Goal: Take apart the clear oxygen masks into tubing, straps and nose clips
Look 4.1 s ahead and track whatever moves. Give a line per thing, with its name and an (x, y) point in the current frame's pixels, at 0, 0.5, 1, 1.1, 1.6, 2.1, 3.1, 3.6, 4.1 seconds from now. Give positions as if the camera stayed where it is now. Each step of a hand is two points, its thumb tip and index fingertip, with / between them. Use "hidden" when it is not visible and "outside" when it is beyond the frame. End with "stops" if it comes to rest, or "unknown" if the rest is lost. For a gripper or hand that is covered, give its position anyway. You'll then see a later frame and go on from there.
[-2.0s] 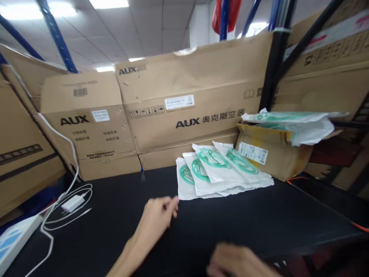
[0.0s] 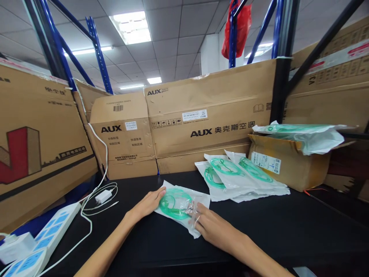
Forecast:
white and clear packaging pouch: (182, 206) (163, 187) (183, 180) stops
clear oxygen mask: (193, 212) (192, 210) (192, 208) (189, 206) (189, 209) (202, 237) (202, 248) outside (237, 229)
coiled green tubing: (175, 203) (184, 215) (195, 230) (189, 228) (180, 224) (183, 234) (185, 236) (179, 270) (150, 218)
green elastic strap: (174, 204) (180, 213) (188, 225) (183, 223) (178, 212) (181, 223) (185, 226) (186, 257) (229, 211)
left hand: (166, 196)/(167, 191) (169, 192)/(169, 184) (191, 184)/(190, 178) (189, 180)/(188, 174) (196, 240)/(188, 227) (175, 260)/(182, 246) (191, 263)/(191, 248) outside (137, 202)/(138, 217)

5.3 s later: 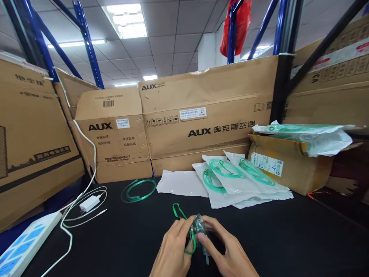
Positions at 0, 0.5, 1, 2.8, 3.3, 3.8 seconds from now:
clear oxygen mask: (200, 229) (202, 232) (216, 243) (199, 242) (200, 244) (201, 245)
green elastic strap: (186, 227) (182, 229) (195, 250) (83, 262) stops
left hand: (189, 237)/(196, 218) (189, 240)/(194, 235) (191, 251)/(191, 265) (190, 247)/(197, 250) unknown
right hand: (200, 233)/(196, 220) (203, 236)/(199, 225) (212, 244)/(204, 233) (200, 250)/(190, 230) unknown

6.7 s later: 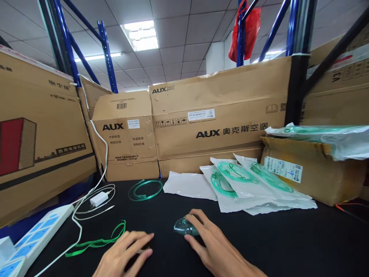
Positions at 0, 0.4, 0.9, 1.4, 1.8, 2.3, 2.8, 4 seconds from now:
white and clear packaging pouch: (189, 185) (193, 185) (181, 183) (182, 185) (176, 186) stops
white and clear packaging pouch: (238, 178) (238, 178) (238, 178) (238, 178) (238, 178) (242, 180) (226, 173) (213, 165)
clear oxygen mask: (186, 227) (171, 216) (168, 211) (165, 204) stops
coiled green tubing: (234, 172) (234, 172) (234, 172) (234, 172) (234, 172) (236, 172) (220, 164) (212, 155)
left hand: (148, 241)/(155, 227) (184, 185)/(185, 178) (173, 191)/(173, 184) (176, 180)/(176, 176) (217, 174)/(215, 174) (225, 165)/(223, 165) (205, 159)/(204, 160) (200, 170)/(193, 152)
right hand: (190, 235)/(182, 218) (175, 222)/(171, 211) (170, 218)/(169, 208) (164, 213)/(165, 201) (261, 217)/(253, 219) (275, 210)/(268, 217) (256, 190)/(257, 200) (231, 185)/(231, 175)

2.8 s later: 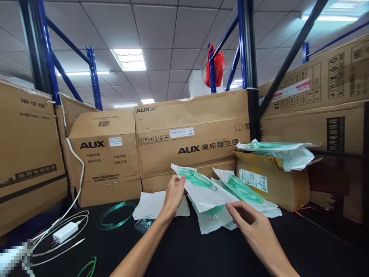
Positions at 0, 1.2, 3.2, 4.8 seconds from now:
white and clear packaging pouch: (203, 188) (189, 182) (162, 203) (162, 204)
clear oxygen mask: hidden (207, 202) (171, 264) (175, 270)
coiled green tubing: (197, 179) (186, 172) (188, 262) outside
green elastic strap: hidden (185, 176) (195, 267) outside
left hand: (184, 175)/(185, 176) (177, 188)/(172, 170) (178, 207)/(178, 202) (184, 270)/(183, 254)
right hand: (225, 204)/(228, 214) (205, 201)/(206, 190) (212, 245)/(211, 232) (195, 268)/(184, 257)

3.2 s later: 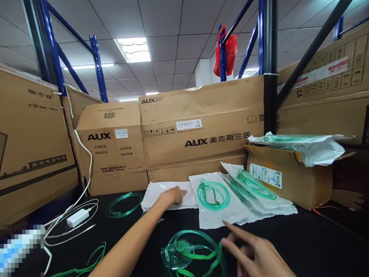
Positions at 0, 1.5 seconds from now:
clear oxygen mask: (178, 255) (182, 261)
coiled green tubing: (195, 255) (195, 274)
green elastic strap: (203, 260) outside
left hand: (184, 200)/(184, 195) (192, 263)/(190, 247)
right hand: (221, 239)/(219, 227) (203, 261)/(191, 250)

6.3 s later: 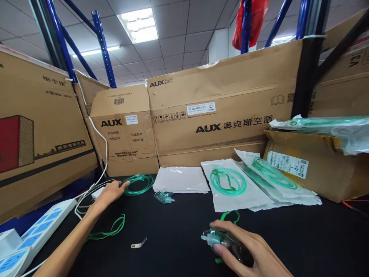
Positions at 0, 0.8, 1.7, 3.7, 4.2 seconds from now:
clear oxygen mask: (222, 241) (218, 230) (227, 228) (211, 237) (209, 233)
green elastic strap: (229, 221) (213, 238) (205, 237) (112, 219) (115, 222)
left hand: (128, 181)/(126, 180) (214, 252)/(215, 246) (193, 233)/(195, 223) (121, 209)/(123, 207) (204, 228)/(199, 224)
right hand: (217, 242)/(211, 227) (223, 230)/(214, 219) (225, 231)/(222, 218) (206, 244)/(203, 225) unknown

